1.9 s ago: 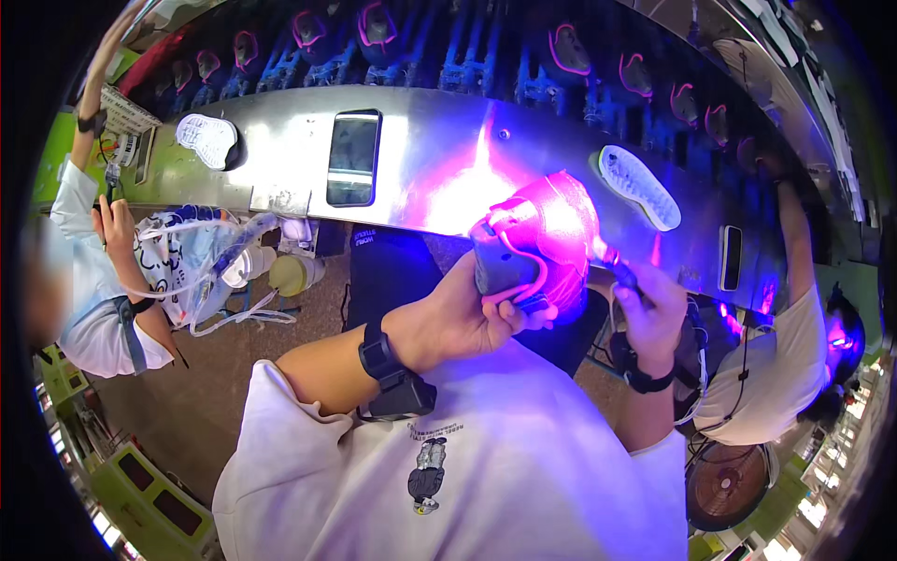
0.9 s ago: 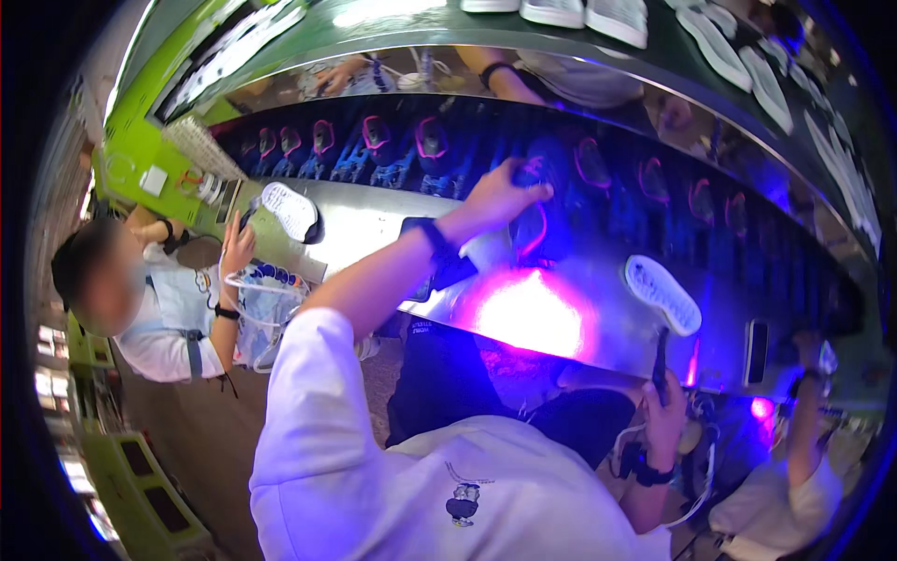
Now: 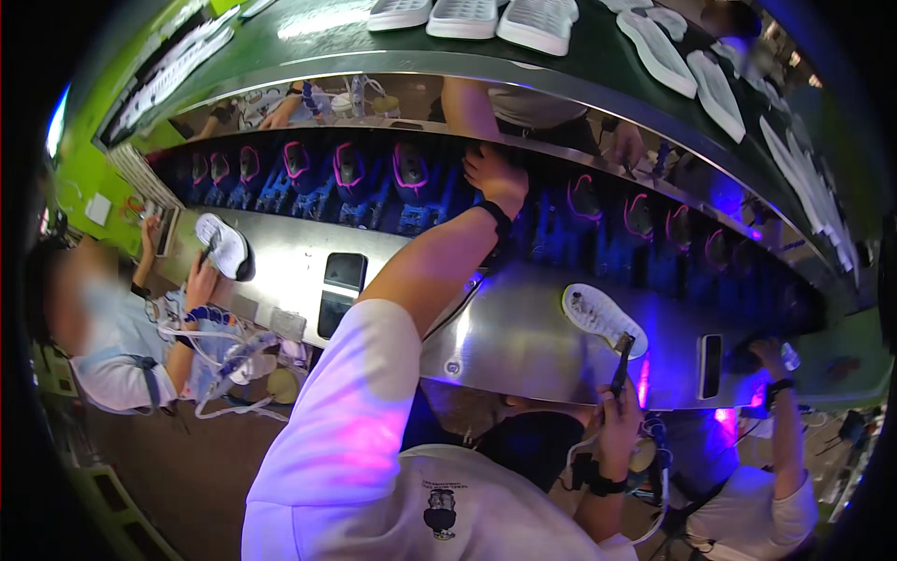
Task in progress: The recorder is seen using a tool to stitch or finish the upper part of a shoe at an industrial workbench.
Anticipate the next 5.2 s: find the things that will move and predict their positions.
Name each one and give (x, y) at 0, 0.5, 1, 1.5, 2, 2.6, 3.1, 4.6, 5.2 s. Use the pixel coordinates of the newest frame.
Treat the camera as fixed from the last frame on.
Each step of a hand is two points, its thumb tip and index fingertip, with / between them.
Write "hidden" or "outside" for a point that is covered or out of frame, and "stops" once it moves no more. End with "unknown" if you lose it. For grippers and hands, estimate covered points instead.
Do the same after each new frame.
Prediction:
black-handled glue brush: (621, 369) (614, 381) (615, 382) (628, 410) (538, 371) (540, 394) (543, 438) (621, 404) (615, 378)
dark shoe upper with pink trim: (459, 209) (463, 189) stops
dark shoe upper with pink trim: (584, 201) (561, 205) (504, 340) (512, 370) (476, 404) (479, 403) (482, 402) (550, 358) (530, 374)
left hand: (507, 165)/(482, 145) (580, 186)/(558, 168) (470, 361)/(500, 323) (501, 395)/(531, 360) (467, 449)/(484, 423) (462, 453)/(483, 430) (481, 450)/(499, 417) (576, 391)/(570, 321) (506, 419)/(529, 333)
right hand: (607, 393)/(616, 373) (605, 406)/(616, 388) (608, 402)/(614, 388) (615, 430)/(624, 411) (543, 390)/(546, 377) (544, 414)/(548, 396) (543, 453)/(541, 436) (614, 422)/(626, 402) (611, 401)/(615, 381)

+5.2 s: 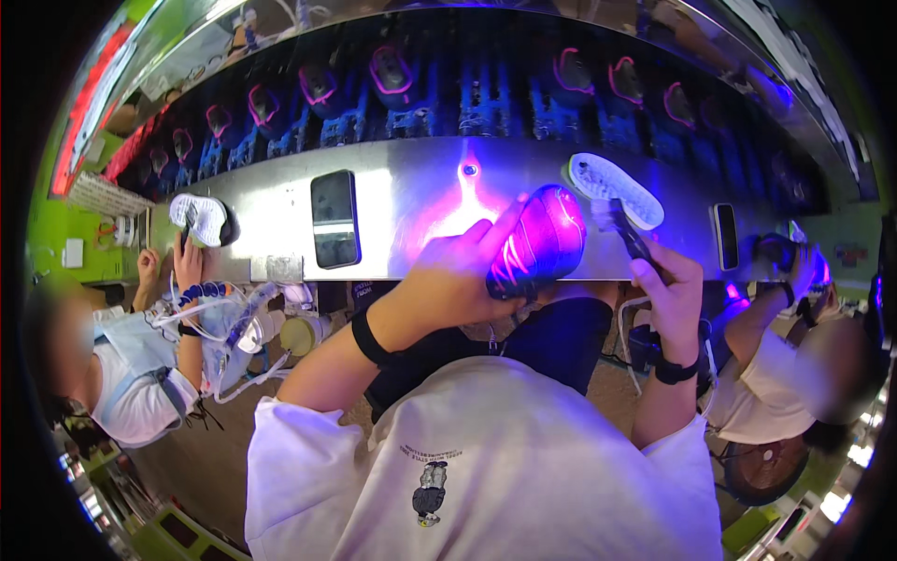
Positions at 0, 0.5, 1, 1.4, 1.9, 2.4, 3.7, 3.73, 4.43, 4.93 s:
black-handled glue brush: (631, 238) (637, 276) (617, 292) (610, 307) (646, 326) (656, 324) (636, 307) (633, 290) (623, 260) (653, 277)
dark shoe upper with pink trim: (535, 244) (563, 301) (556, 298) (539, 271) (574, 282) (562, 281) (556, 307) (559, 309) (519, 196) (438, 86)
left hand: (520, 301)/(524, 194) (559, 357)/(569, 252) (560, 315)/(557, 270) (544, 282)/(534, 235) (583, 286)/(565, 244) (555, 258)/(551, 249) (523, 264)/(572, 286) (536, 260)/(577, 272) (519, 197)/(494, 133) (432, 55)/(417, 48)
right hand: (632, 264)/(631, 243) (643, 296)/(639, 271) (619, 308)/(615, 294) (616, 324)/(610, 307) (642, 339)/(639, 325) (653, 346)/(654, 324) (626, 314)/(629, 285) (627, 309)/(632, 280) (616, 290)/(619, 261) (642, 303)/(650, 279)

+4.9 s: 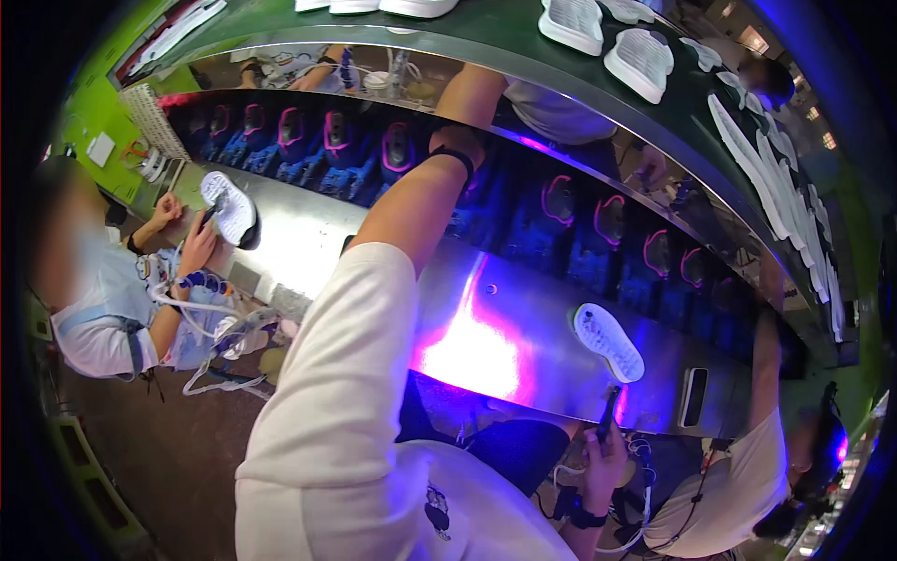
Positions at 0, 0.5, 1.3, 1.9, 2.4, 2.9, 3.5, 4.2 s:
black-handled glue brush: (608, 414) (616, 403) (563, 392) (588, 396) (580, 392) (561, 393) (488, 341) (484, 375)
dark shoe upper with pink trim: (474, 180) hidden hidden (440, 150) stops
dark shoe upper with pink trim: (558, 202) (558, 202) (558, 202) (560, 198) (508, 263) (468, 415) (408, 374) (411, 373)
left hand: (479, 146)/(468, 133) (571, 181)/(548, 160) (446, 375)/(455, 358) (581, 187)/(567, 168) (480, 233)/(489, 232) (464, 421)/(468, 375) (409, 414)/(417, 384) (406, 414)/(426, 389)
right hand: (591, 435)/(605, 415) (600, 420)/(614, 404) (551, 410)/(565, 392) (572, 417)/(583, 399) (571, 410)/(583, 392) (556, 411)/(568, 390) (491, 362)/(497, 344) (482, 392)/(488, 373)

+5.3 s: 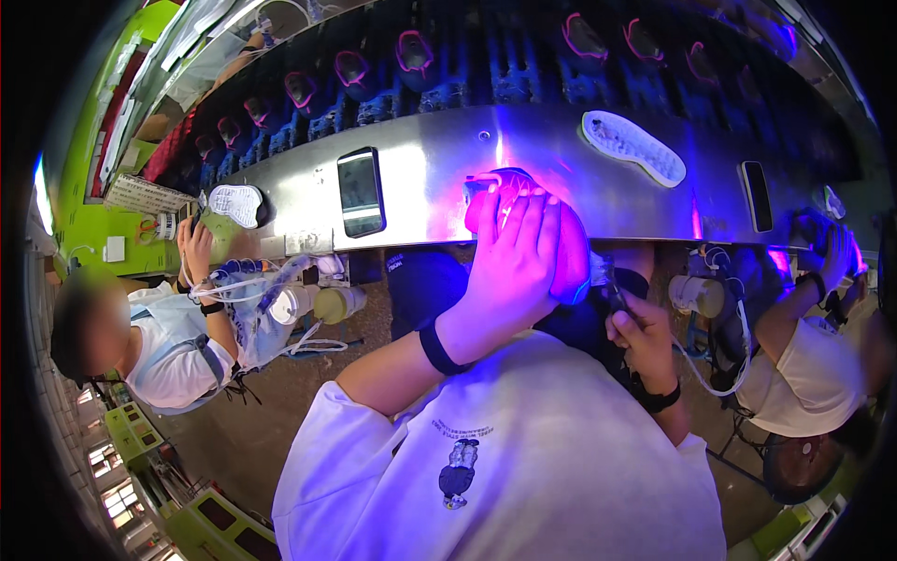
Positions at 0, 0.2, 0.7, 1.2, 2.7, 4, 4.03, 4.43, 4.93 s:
black-handled glue brush: (612, 290) (630, 300) (647, 259) (655, 243) (654, 212) (649, 264) (652, 265) (688, 285) (693, 234)
dark shoe upper with pink trim: (537, 236) (552, 231) (556, 212) (561, 199) (563, 245) (557, 245) (555, 245) (566, 244) (579, 253)
left hand: (560, 265)/(552, 205) (579, 248)/(564, 190) (596, 231)/(553, 157) (606, 215)/(560, 143) (585, 283)/(586, 197) (568, 208)/(566, 185) (568, 206)/(565, 181) (572, 189)/(575, 187) (534, 197)/(566, 205)
right hand: (616, 315)/(607, 287) (624, 323)/(620, 293) (641, 286)/(641, 264) (653, 267)/(662, 238) (661, 234)/(655, 205) (662, 290)/(651, 266) (662, 289)/(651, 264) (691, 308)/(687, 276) (706, 258)/(697, 221)

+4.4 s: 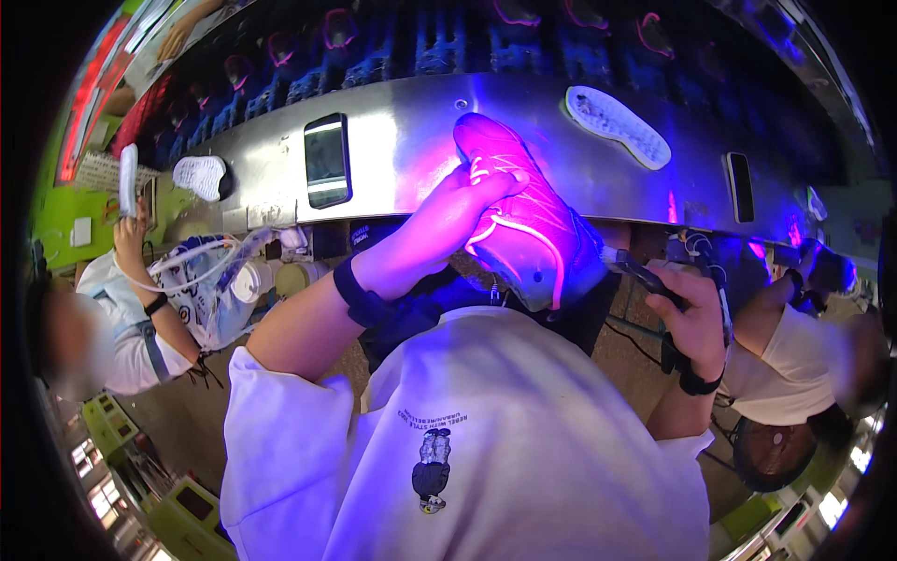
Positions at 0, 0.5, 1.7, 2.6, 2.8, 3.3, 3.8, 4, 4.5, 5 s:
black-handled glue brush: (645, 278) (653, 232) (632, 163) (651, 206) (651, 210) (644, 205) (649, 217) (656, 224) (681, 205) (600, 209)
dark shoe upper with pink trim: (526, 215) (516, 221) (545, 222) (367, 14) (441, 19) stops
dark shoe upper with pink trim: (516, 10) (516, 10) (516, 10) (516, 10) (516, 10) (516, 10) outside (650, 46) (543, 179) (509, 225)
left hand: (518, 175)/(526, 169) (478, 183)/(514, 189) (540, 180)/(571, 172) (408, 8)/(394, 4) outside (484, 5)/outside (547, 11)/(535, 3) (531, 73)/(524, 42) (541, 202)/(569, 169) (531, 279)/(519, 221)
right hand: (646, 302)/(645, 269) (665, 258)/(659, 219) (627, 205)/(632, 172) (645, 241)/(653, 210) (643, 241)/(653, 215) (639, 233)/(643, 211) (644, 248)/(650, 227) (651, 244)/(655, 231) (670, 232)/(673, 214) (609, 227)/(612, 208)

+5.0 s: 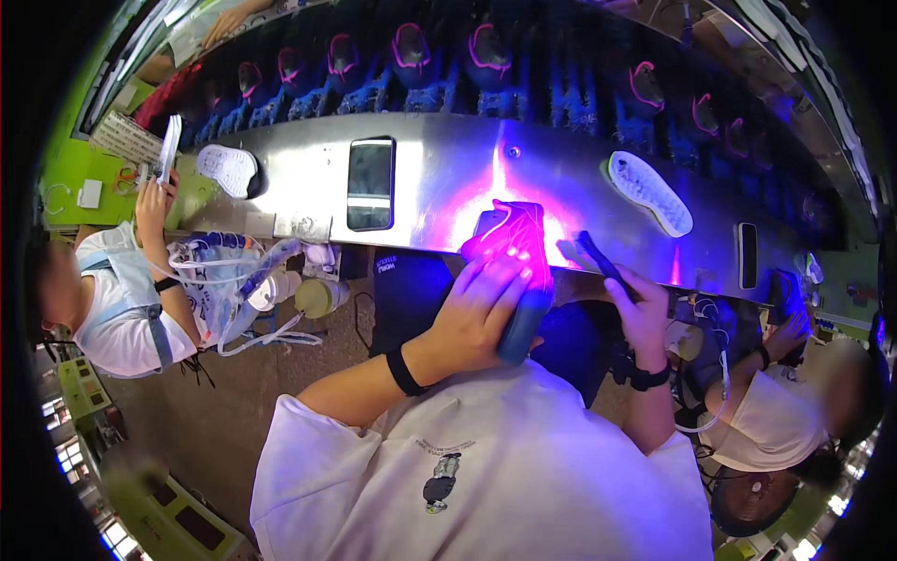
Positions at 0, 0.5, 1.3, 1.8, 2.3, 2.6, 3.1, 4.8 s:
black-handled glue brush: (603, 262) (582, 262) (583, 291) (600, 322) (620, 343) (637, 342) (680, 288) (650, 281)
dark shoe upper with pink trim: (514, 273) (518, 279) (518, 280) (535, 278) (570, 275) (591, 268) (605, 218) (604, 274)
left hand: (531, 329)/(526, 271) (505, 340)/(525, 307) (505, 336)/(528, 303) (542, 332)/(558, 281) (583, 311)/(593, 256) (613, 289)/(610, 234) (636, 266)/(616, 178) (608, 288)/(602, 248)
right hand: (610, 281)/(615, 263) (586, 281)/(589, 265) (588, 309)/(587, 292) (602, 340)/(599, 319) (618, 362)/(609, 344) (625, 364)/(624, 348) (676, 308)/(685, 284) (653, 298)/(651, 281)

